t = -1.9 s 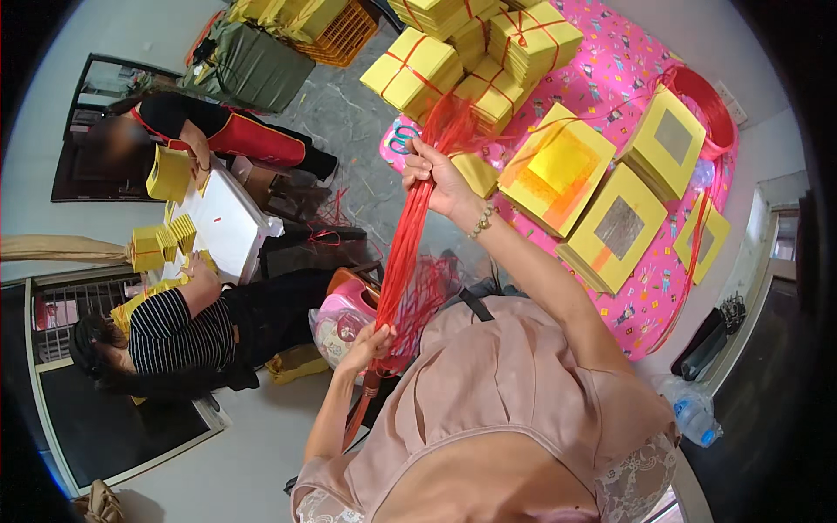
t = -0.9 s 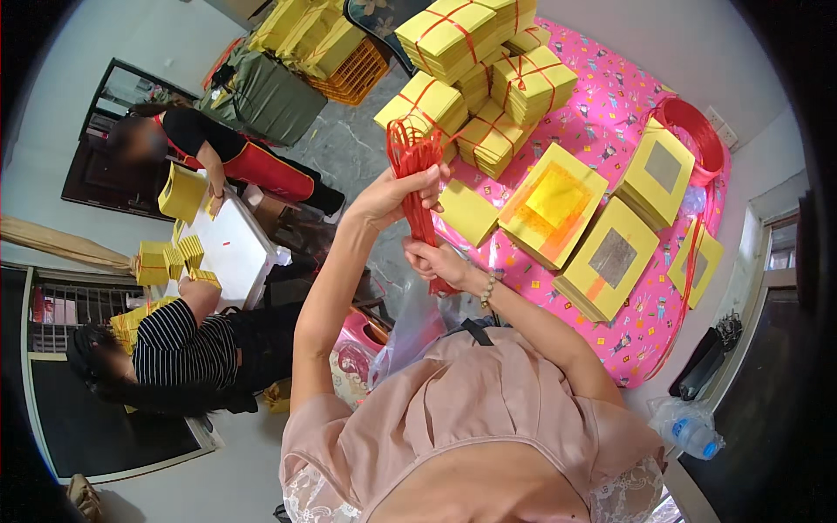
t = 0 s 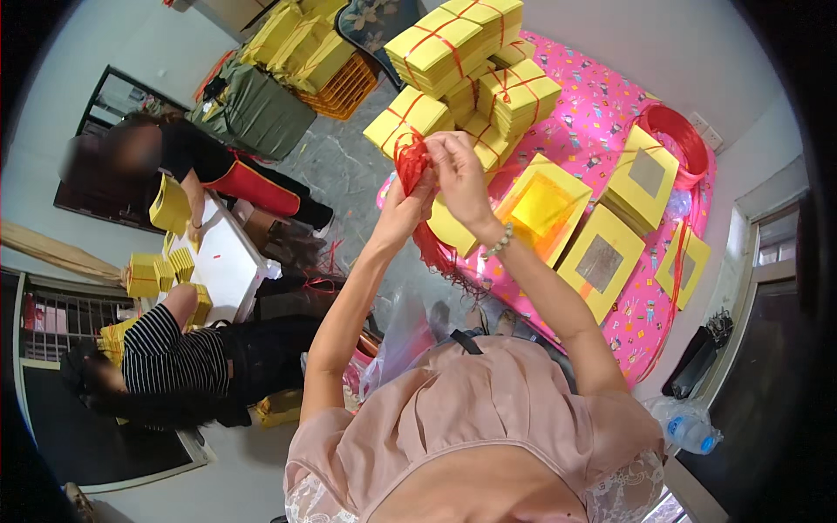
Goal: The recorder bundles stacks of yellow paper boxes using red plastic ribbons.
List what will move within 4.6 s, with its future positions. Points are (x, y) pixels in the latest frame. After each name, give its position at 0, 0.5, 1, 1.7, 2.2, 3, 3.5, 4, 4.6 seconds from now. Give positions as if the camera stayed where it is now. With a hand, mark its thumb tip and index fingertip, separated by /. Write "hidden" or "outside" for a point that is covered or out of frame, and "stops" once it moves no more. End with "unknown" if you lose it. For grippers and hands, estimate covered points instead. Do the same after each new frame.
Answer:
bunch of red plastic ribbons: (421, 220) (367, 202) (313, 308) (404, 337) (369, 318) (400, 274) (427, 240) (414, 273) (413, 262)
left hand: (427, 171)/(434, 180) (318, 155)/(332, 172) (162, 305)/(173, 311) (430, 315)/(436, 326) (394, 294)/(392, 300) (381, 387)/(385, 392) (393, 356)/(400, 331) (428, 247)/(438, 242) (428, 239)/(433, 244)
right hand: (432, 146)/(427, 148) (391, 231)/(389, 185) (429, 291)/(428, 290) (368, 373)/(373, 370) (381, 337)/(391, 333) (398, 192)/(392, 209) (411, 226)/(428, 253) (406, 304)/(424, 318) (432, 195)/(430, 188)

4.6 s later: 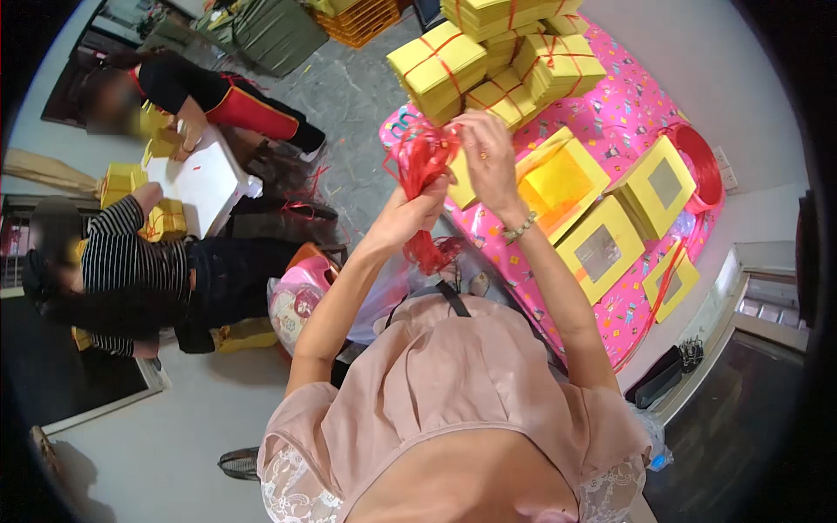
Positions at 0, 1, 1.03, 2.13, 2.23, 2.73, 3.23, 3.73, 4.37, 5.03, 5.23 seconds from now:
bunch of red plastic ribbons: (421, 203) (306, 232) (302, 242) (375, 277) (364, 264) (392, 250) (410, 199) (385, 203) (390, 199) (400, 184) (370, 183)
left hand: (443, 181)/(447, 187) (115, 285)/(128, 302) (107, 300)/(121, 315) (413, 240)/(416, 247) (393, 238)/(396, 244) (383, 288)/(385, 285) (376, 302)/(383, 277) (412, 194)/(416, 189) (411, 179)/(419, 190) (420, 187)/(424, 179) (383, 161)/(394, 166)
right hand: (458, 135)/(456, 127) (424, 194)/(415, 180) (431, 194)/(423, 182) (347, 329)/(343, 322) (359, 315)/(350, 305) (398, 180)/(391, 185) (387, 187)/(386, 210) (381, 264)/(389, 280) (448, 156)/(454, 132) (416, 156)/(409, 149) (406, 162)/(392, 148)

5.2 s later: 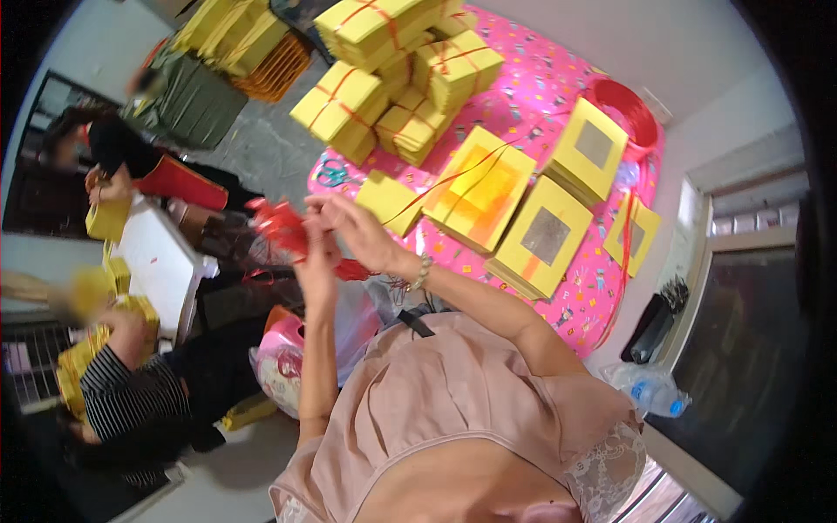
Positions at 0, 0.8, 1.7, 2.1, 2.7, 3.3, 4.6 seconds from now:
bunch of red plastic ribbons: (301, 243) (288, 350) (312, 327) (334, 296) (326, 246) (359, 229) (428, 151)
left hand: (308, 219)/(320, 220) (221, 298)/(207, 291) (328, 289)/(331, 296) (342, 360)/(346, 357) (332, 343)/(341, 323) (384, 208)/(405, 205) (442, 118)/(444, 138)
right hand: (326, 216)/(313, 203) (355, 300)/(341, 296) (341, 336)/(339, 317) (311, 219)/(305, 223) (306, 249)/(311, 267) (340, 276)/(351, 293) (507, 90)/(518, 85)

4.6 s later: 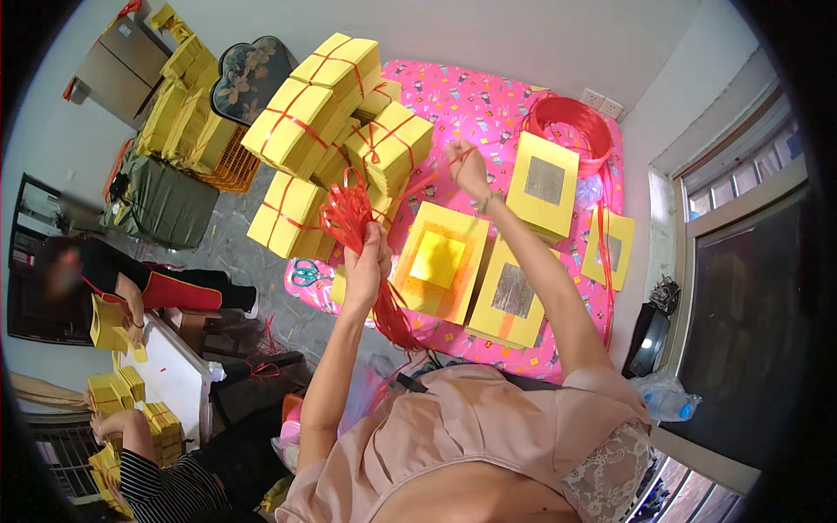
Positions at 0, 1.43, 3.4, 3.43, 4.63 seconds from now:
bunch of red plastic ribbons: (369, 259) (335, 309) (296, 442) (297, 438) (260, 392)
left hand: (374, 222)/(381, 241) (331, 285)/(347, 286) (226, 407)/(203, 393) (229, 399)/(221, 391) (236, 312)/(242, 319)
right hand: (444, 152)/(453, 142) (348, 275)/(334, 273) (280, 388)/(287, 379) (281, 394)/(289, 385) (348, 464)/(329, 463)

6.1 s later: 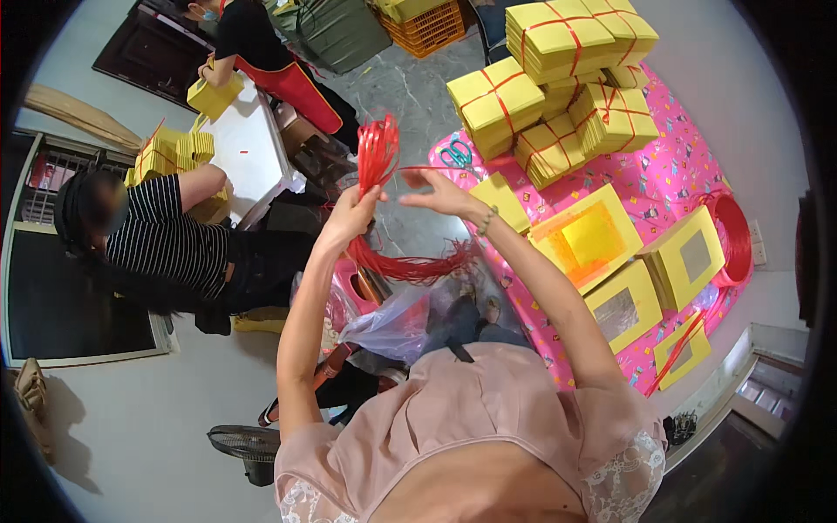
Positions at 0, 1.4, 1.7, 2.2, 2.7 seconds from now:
bunch of red plastic ribbons: (360, 242) (390, 255) (409, 269) (403, 280) (394, 249)
teal-handled scissors: (459, 157) (526, 250) (587, 254) (588, 252) (595, 248)
left hand: (380, 188)/(386, 200) (394, 229)/(403, 244) (420, 242)/(428, 257) (422, 257)/(426, 273) (414, 222)/(419, 238)
right hand: (405, 193)/(406, 175) (522, 278)/(513, 271) (580, 277)/(578, 269) (576, 268)/(596, 263) (588, 263)/(595, 261)

